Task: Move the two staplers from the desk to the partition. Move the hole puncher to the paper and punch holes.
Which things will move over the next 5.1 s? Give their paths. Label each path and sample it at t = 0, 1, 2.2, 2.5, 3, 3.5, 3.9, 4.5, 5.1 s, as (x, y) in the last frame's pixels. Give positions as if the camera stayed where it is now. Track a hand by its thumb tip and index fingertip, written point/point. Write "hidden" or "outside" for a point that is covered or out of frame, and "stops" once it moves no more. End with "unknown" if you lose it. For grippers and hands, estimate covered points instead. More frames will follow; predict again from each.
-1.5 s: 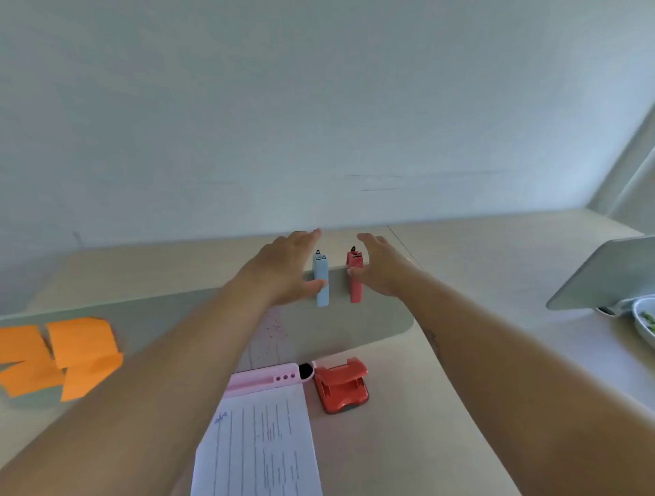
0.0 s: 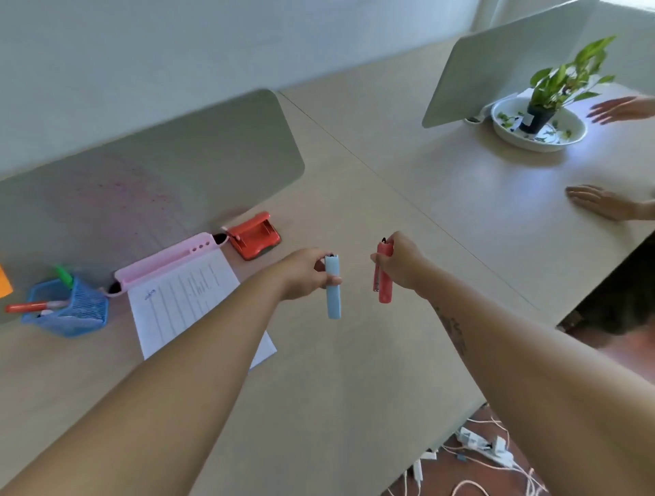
light blue stapler: (333, 286) (399, 359) (397, 352) stops
pinkish-red stapler: (384, 272) (439, 375) hidden hidden (437, 365) stops
red hole puncher: (254, 235) (254, 235) (254, 235) (247, 240) (307, 249) (435, 266) (477, 299) (448, 294) (461, 289)
stack of white lined paper: (194, 310) (194, 310) (194, 310) (204, 326) (244, 317) (342, 285) (414, 289) (419, 297) (425, 293)
left hand: (340, 280)/(334, 256) (406, 344)/(399, 344) (227, 311)/(171, 312) (225, 309)/(172, 319) (270, 308)/(224, 294) (363, 300)/(353, 256) (429, 286)/(432, 256) (408, 300)/(400, 265) (363, 289)/(354, 249)
right hand: (376, 252)/(386, 249) (432, 344)/(441, 348) (252, 245)/(252, 222) (236, 241)/(244, 229) (297, 238)/(309, 237) (432, 257)/(444, 257) (477, 291)/(491, 294) (449, 287)/(457, 290) (429, 297)/(435, 257)

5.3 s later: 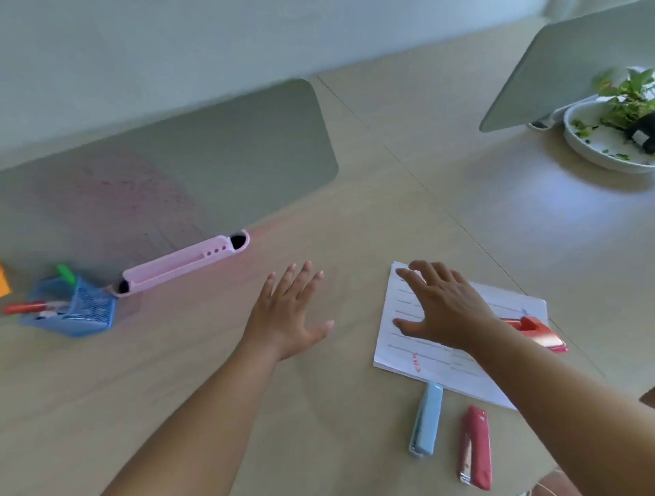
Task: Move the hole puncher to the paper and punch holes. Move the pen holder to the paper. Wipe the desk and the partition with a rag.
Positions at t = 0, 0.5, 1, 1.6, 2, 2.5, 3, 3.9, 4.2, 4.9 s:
blue mesh pen holder with pens: (72, 306) (72, 306) (72, 306) (95, 306) (194, 301) (370, 304) (449, 332) (449, 332) (449, 332) hidden
left hand: (330, 321)/(318, 268) (133, 359)/(102, 312) (39, 350)/(17, 323) (47, 342)/(43, 337) (152, 329)/(150, 330) (344, 325)/(342, 321) (436, 345)/(432, 340) (264, 352)/(255, 322) (142, 425)/(125, 395) outside
right hand: (393, 322)/(399, 268) (192, 319)/(180, 279) (82, 330)/(64, 304) (93, 322)/(92, 319) (194, 322)/(196, 316) (385, 329)/(383, 323) (476, 359)/(474, 356) (322, 349)/(322, 321) (215, 385)/(205, 352) outside

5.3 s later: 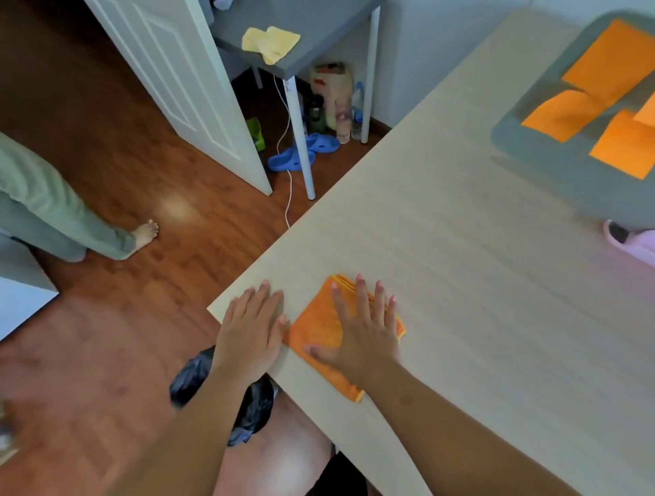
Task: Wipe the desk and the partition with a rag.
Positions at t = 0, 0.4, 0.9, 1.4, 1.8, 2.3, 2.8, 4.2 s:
orange rag: (343, 335) (351, 338) (429, 332) outside outside outside outside outside
left hand: (280, 314)/(278, 291) (285, 306)/(283, 285) (365, 299)/(368, 272) (532, 277)/(539, 257) outside outside outside outside
right hand: (307, 344)/(337, 281) (332, 335)/(336, 308) (421, 336)/(418, 305) outside outside outside outside outside

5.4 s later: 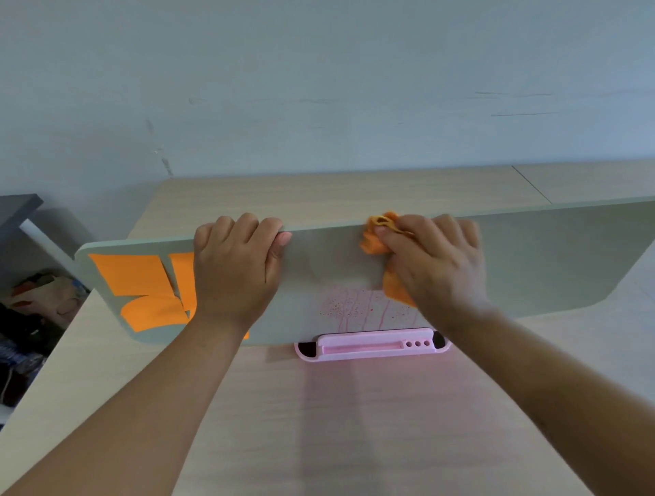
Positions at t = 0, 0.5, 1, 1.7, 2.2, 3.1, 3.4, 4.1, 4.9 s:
orange rag: (391, 256) (388, 293) (361, 315) (439, 297) (432, 307) (406, 303) (481, 298) (421, 300) (418, 339)
left hand: (278, 225)/(267, 232) (262, 224)/(245, 240) (261, 221)/(244, 241) (284, 212)/(276, 244) (284, 210)/(277, 242) (283, 211)/(273, 242) (285, 211)/(275, 243) (286, 210)/(273, 245) (281, 212)/(267, 244)
right hand: (393, 231)/(382, 226) (394, 273)/(385, 273) (368, 292)/(354, 291) (445, 290)/(436, 274) (439, 292)/(423, 284) (412, 277)/(403, 275) (489, 287)/(482, 285) (429, 285)/(421, 282) (411, 339)/(404, 321)

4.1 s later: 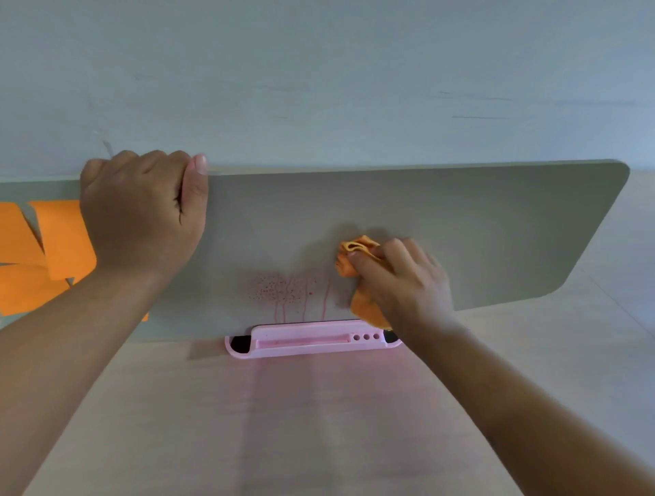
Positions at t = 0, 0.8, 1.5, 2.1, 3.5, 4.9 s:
orange rag: (363, 279) (363, 328) (281, 275) (261, 316) (314, 348) (345, 338)
right hand: (373, 262)/(363, 257) (356, 329)/(348, 307) (289, 260)/(276, 247) (269, 298)/(251, 288) (320, 330)/(303, 326) (340, 327)/(336, 323)

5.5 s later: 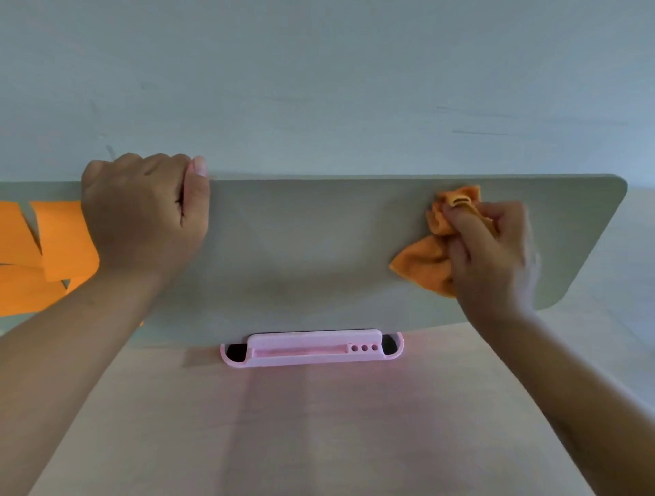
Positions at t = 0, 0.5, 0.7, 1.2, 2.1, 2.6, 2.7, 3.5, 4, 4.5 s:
orange rag: (440, 245) (387, 249) (373, 338) (343, 306) (265, 308) (217, 269) (192, 261) (239, 381) (243, 400) (255, 405)
left hand: (181, 149)/(171, 197) (183, 151)/(173, 197) (183, 151)/(172, 198) (184, 155)/(176, 201) (134, 177)/(122, 193) (126, 162)/(109, 196) (128, 161)/(107, 193) (125, 160)/(105, 199) stops
right hand: (432, 225)/(428, 228) (375, 240)/(374, 221) (362, 336)/(359, 323) (335, 302)/(323, 292) (263, 308)/(250, 291) (208, 264)/(197, 245) (174, 237)/(180, 231) (213, 404)/(230, 365) (265, 360)/(251, 346) (267, 354)/(250, 347)

